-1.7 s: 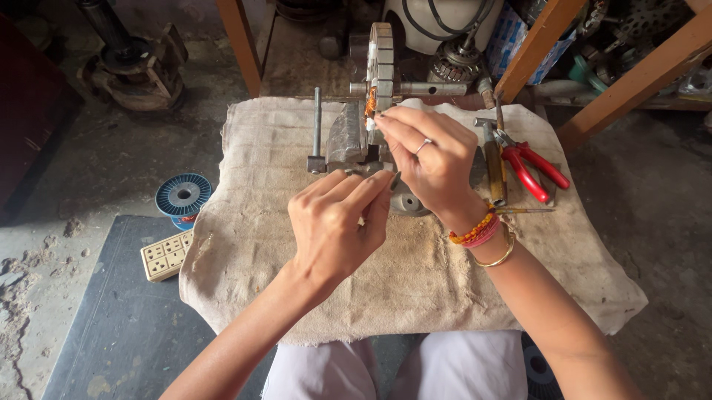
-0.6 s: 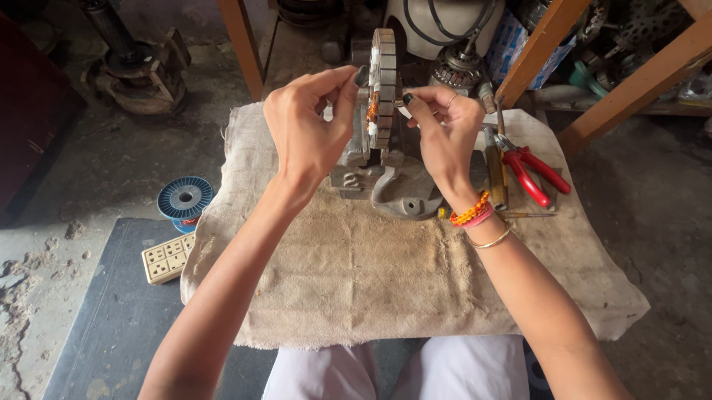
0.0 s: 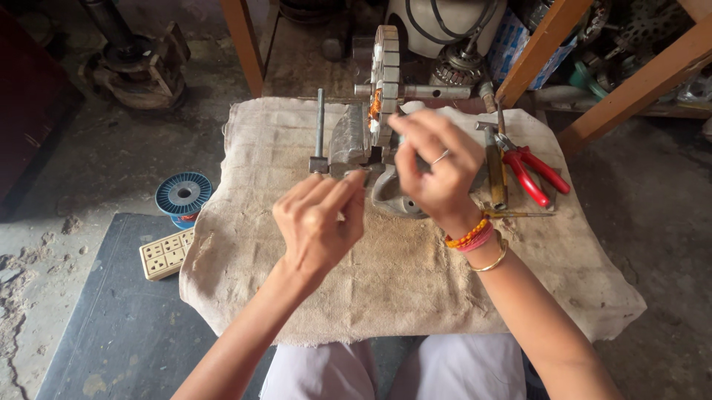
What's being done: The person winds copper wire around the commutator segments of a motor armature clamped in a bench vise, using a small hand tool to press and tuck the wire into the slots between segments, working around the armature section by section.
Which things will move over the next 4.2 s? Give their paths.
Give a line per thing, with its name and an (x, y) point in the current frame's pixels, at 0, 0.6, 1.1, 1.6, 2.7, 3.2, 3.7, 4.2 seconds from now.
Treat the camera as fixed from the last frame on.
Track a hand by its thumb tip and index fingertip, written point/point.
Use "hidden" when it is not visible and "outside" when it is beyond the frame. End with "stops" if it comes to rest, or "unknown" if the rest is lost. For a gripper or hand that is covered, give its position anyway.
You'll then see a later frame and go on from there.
thin copper wire: (376, 139) (405, 133) (386, 98) (367, 136) (390, 97) (365, 150) (403, 150) (406, 127)
left hand: (354, 181)/(362, 175) (399, 172)/(409, 171) (351, 80)/(355, 64) (330, 166)/(340, 160) (361, 81)/(364, 64) (328, 187)/(336, 181) (408, 197)/(413, 185) (402, 160)/(414, 151)
right hand: (410, 131)/(396, 116) (419, 119)/(412, 111) (416, 85)/(408, 83) (407, 124)/(397, 113) (414, 88)/(410, 85) (392, 135)/(384, 127) (401, 128)/(399, 121) (425, 109)/(421, 102)

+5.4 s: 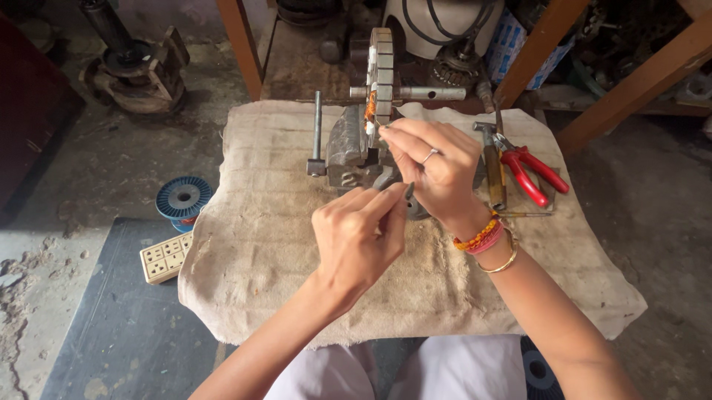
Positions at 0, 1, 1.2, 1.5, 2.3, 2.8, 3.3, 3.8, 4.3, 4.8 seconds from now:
thin copper wire: (394, 156) (380, 98) (366, 109) (369, 144) (406, 132) (385, 99) (365, 115) (396, 143) (385, 97) (361, 133)
left hand: (398, 198)/(405, 187) (344, 80)/(346, 66) (320, 107)/(323, 100) (350, 179)/(359, 168) (404, 169)/(411, 161) (345, 84)/(349, 71) (303, 135)/(308, 128) (398, 183)/(405, 170) (359, 84)/(364, 75) (320, 161)/(328, 153)
right hand: (390, 135)/(386, 128) (414, 98)/(408, 91) (407, 108)/(402, 103) (396, 133)/(393, 125) (411, 118)/(407, 111) (409, 88)/(403, 83) (414, 98)/(409, 90) (397, 123)/(394, 117) (411, 94)/(403, 91) (397, 121)/(390, 111)

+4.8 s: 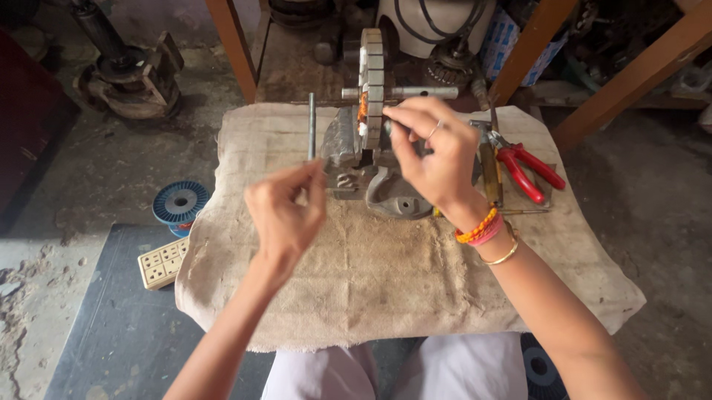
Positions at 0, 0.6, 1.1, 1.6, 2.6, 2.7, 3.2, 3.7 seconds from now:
thin copper wire: (356, 133) (400, 125) (365, 99) (364, 165) (373, 94) (368, 96) (362, 161) (402, 144)
left hand: (316, 162)/(324, 154) (390, 154)/(400, 148) (321, 85)/(322, 74) (358, 205)/(366, 191) (328, 82)/(332, 67) (320, 83)/(320, 68) (341, 208)/(353, 193) (408, 191)/(415, 177)
right hand: (392, 121)/(385, 111) (418, 109)/(412, 104) (402, 95)/(396, 91) (382, 150)/(370, 146) (408, 80)/(401, 79) (404, 79)/(398, 78) (380, 141)/(371, 135) (406, 124)/(398, 116)

